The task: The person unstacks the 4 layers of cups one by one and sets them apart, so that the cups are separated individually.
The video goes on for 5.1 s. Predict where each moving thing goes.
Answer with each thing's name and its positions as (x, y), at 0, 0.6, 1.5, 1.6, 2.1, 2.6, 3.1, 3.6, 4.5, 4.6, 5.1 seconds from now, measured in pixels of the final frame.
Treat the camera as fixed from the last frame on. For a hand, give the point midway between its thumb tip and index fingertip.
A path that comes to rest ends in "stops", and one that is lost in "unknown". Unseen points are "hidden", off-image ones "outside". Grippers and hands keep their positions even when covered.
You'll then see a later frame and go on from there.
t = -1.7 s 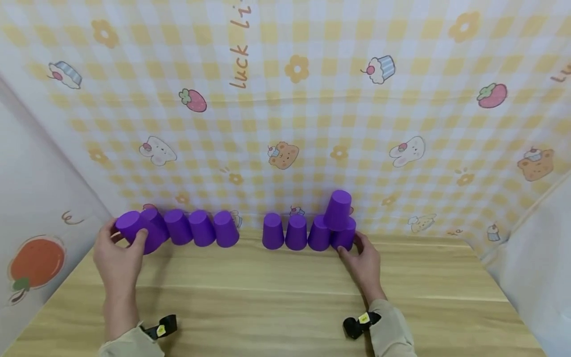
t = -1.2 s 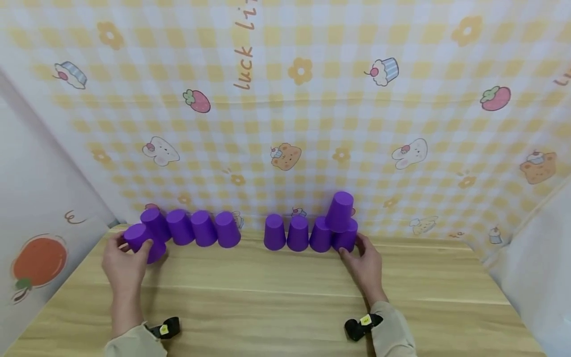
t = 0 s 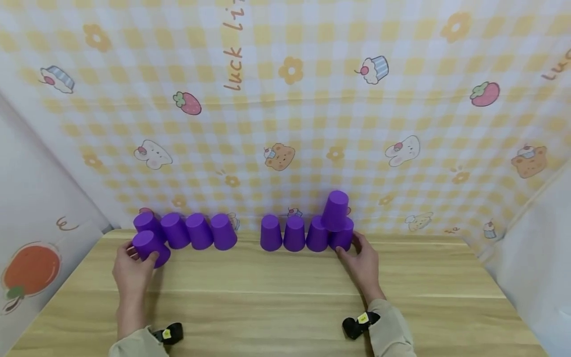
purple cup: (335, 210) (335, 210) (335, 210) (335, 210) (335, 210) (335, 210) (335, 210) (337, 209) (329, 203) (327, 203) (317, 202)
left hand: (136, 248) (133, 251) (116, 219) (138, 214) (287, 213) (317, 205) (335, 201) (336, 199) (329, 194) (328, 194) (318, 192)

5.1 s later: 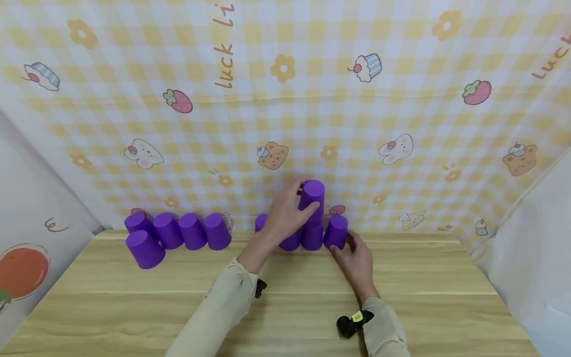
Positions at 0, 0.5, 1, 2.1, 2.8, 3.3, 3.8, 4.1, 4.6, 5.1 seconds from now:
purple cup: (311, 201) (301, 202) (270, 206) (202, 225) (174, 243) (167, 246) (169, 248) stops
left hand: (311, 191) (300, 193) (269, 198) (196, 219) (168, 239) (160, 242) (156, 242) (153, 243) (182, 230) (246, 229)

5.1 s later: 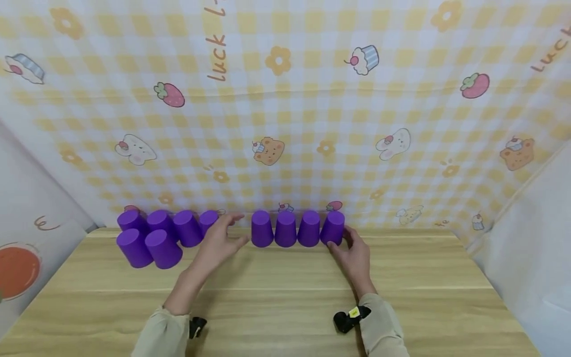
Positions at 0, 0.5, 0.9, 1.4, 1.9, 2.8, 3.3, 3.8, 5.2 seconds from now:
purple cup: (261, 228) (261, 228) (262, 229) (262, 229) (259, 229) (222, 244) (198, 249) (192, 247) (193, 249)
left hand: (241, 226) (256, 218) (258, 217) (259, 219) (257, 218) (213, 232) (192, 240) (183, 240) (179, 236)

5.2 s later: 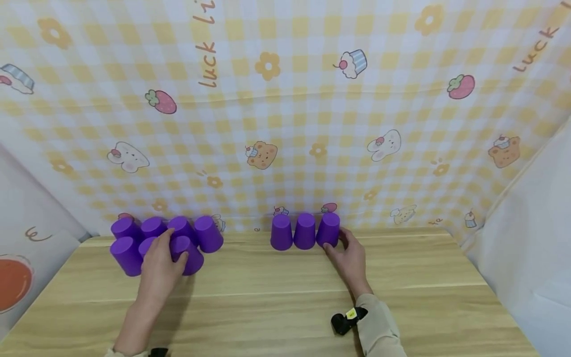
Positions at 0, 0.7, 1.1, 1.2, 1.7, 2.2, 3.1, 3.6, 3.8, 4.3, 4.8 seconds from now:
purple cup: (281, 232) (281, 232) (281, 232) (282, 232) (281, 231) (279, 233) (257, 261) (225, 273) (211, 278) (162, 287) (129, 285)
left hand: (173, 242) (254, 235) (273, 224) (275, 225) (279, 223) (276, 224) (254, 251) (218, 265) (202, 270) (149, 280) (114, 277)

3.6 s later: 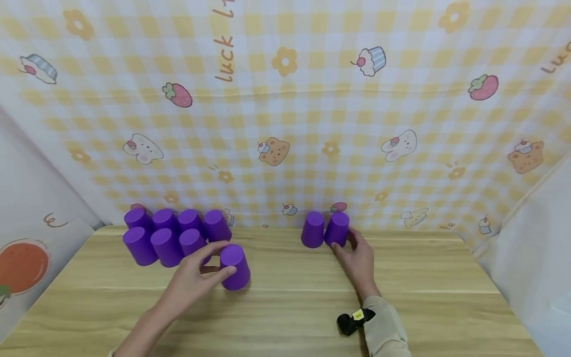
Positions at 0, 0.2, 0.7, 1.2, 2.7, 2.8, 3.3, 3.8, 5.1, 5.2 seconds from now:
purple cup: (235, 268) (221, 272) (173, 279) (141, 275) (145, 269) stops
left hand: (228, 259) (212, 264) (161, 271) (127, 267) (129, 261) (130, 262) (120, 260) unknown

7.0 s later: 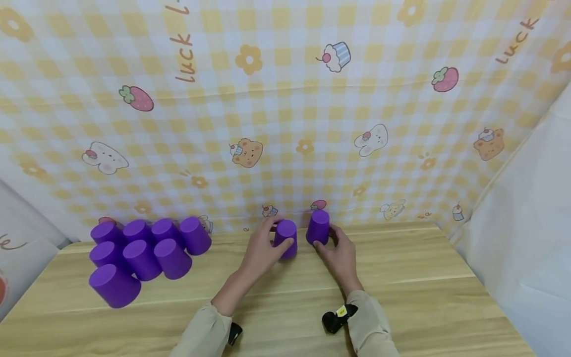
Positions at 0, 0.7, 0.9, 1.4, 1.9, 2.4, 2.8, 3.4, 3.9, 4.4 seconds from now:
purple cup: (285, 240) (273, 251) (266, 257) (234, 270) (202, 285) (175, 292) (160, 296) (149, 296) (149, 292) (146, 287)
left hand: (286, 230) (272, 244) (264, 250) (229, 264) (193, 278) (165, 286) (150, 289) (136, 289) (137, 286) (133, 282)

